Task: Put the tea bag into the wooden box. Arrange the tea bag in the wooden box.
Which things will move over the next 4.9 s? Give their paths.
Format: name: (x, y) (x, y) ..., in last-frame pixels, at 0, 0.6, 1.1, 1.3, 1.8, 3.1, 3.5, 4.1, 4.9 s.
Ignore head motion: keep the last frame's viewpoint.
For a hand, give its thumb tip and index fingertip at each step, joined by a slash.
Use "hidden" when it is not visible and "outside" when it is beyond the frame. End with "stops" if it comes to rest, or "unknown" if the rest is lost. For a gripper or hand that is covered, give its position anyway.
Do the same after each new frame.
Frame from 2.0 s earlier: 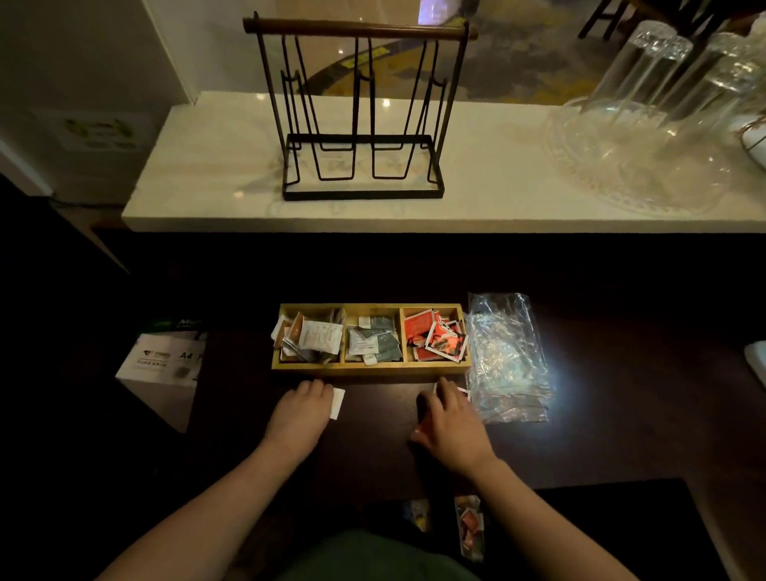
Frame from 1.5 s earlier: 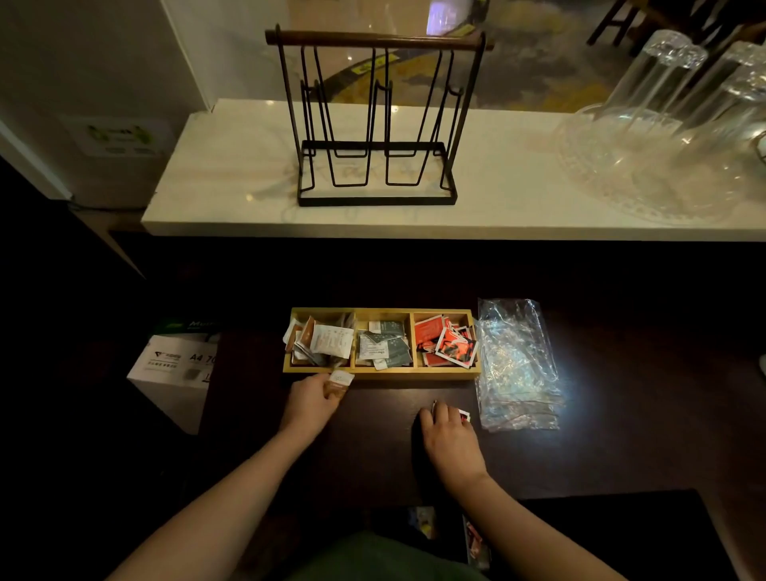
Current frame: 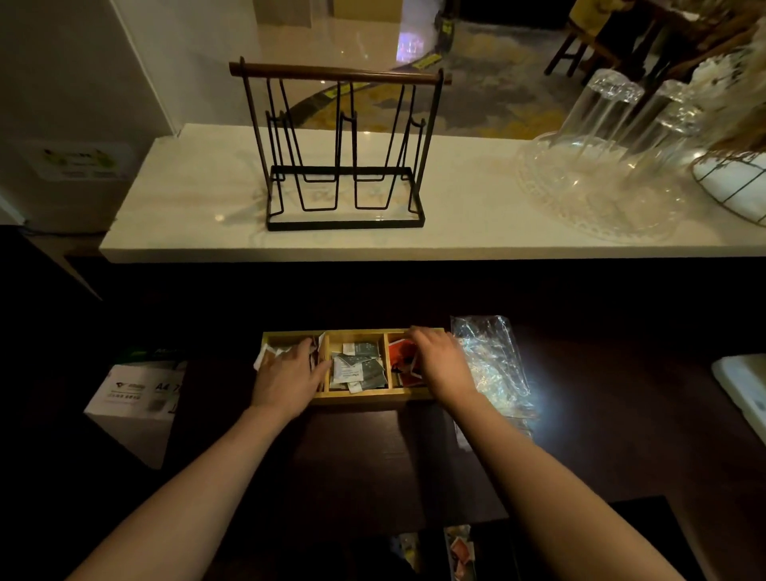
clear plastic bags: (493, 374) (493, 374) (493, 374) (493, 374) (493, 374) (493, 374) (489, 383) (491, 407) (490, 406)
left hand: (327, 356)/(308, 335) (334, 365)/(325, 334) (313, 357)/(306, 346) (304, 346)/(288, 322) (328, 360)/(316, 325) (300, 354)/(298, 341) (358, 373)/(369, 374) (420, 404)/(429, 406) (484, 387)/(476, 376)
right hand: (415, 358)/(408, 329) (401, 367)/(401, 344) (401, 361)/(402, 345) (400, 359)/(402, 344) (432, 336)/(431, 324) (432, 355)/(441, 335) (512, 377)/(521, 385) (515, 405)/(520, 410) (503, 407)/(506, 387)

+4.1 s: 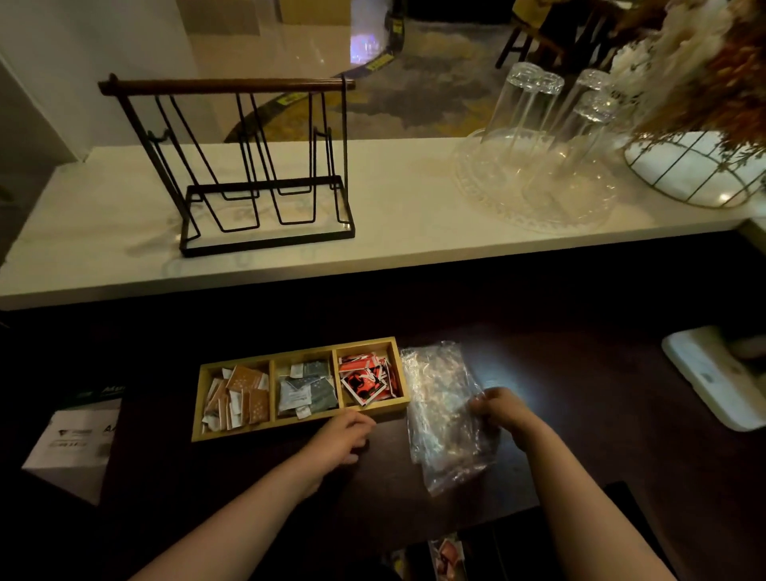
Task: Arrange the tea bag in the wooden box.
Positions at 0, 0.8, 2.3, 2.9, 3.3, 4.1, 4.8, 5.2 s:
clear plastic bags: (446, 413) (437, 417) (317, 416) (336, 433) (330, 437) (308, 388) (316, 421) (329, 427)
left hand: (369, 422)/(379, 423) (426, 399)/(422, 386) (296, 367)/(317, 367) (306, 401)/(309, 392) (289, 391)/(315, 389) (280, 391)/(285, 361) (256, 374)/(297, 381) (294, 387)/(319, 412)
right hand: (470, 408)/(475, 413) (447, 418)/(451, 395) (343, 357)/(351, 362) (356, 358)/(351, 358) (357, 371)/(351, 367) (345, 395)/(335, 375) (377, 389)/(366, 404) (395, 400)/(385, 416)

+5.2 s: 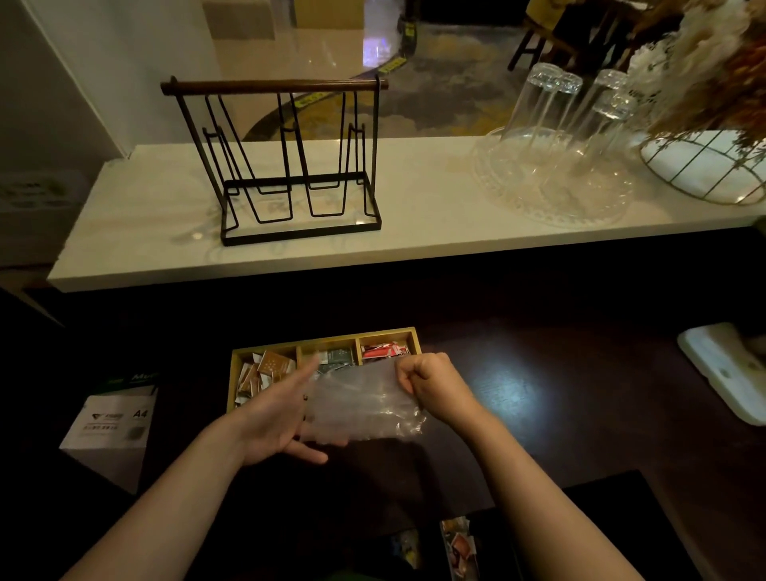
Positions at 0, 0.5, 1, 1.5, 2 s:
clear plastic bags: (363, 401) (338, 345) (372, 360) (472, 436) (536, 537)
left hand: (328, 365)/(350, 390) (329, 387)/(335, 374) (370, 409)/(371, 385) (414, 468)/(416, 454) (478, 473)/(493, 449)
right hand: (420, 382)/(413, 394) (399, 353)/(410, 323) (362, 389)/(353, 389) (437, 464)/(431, 458) (503, 562)/(496, 554)

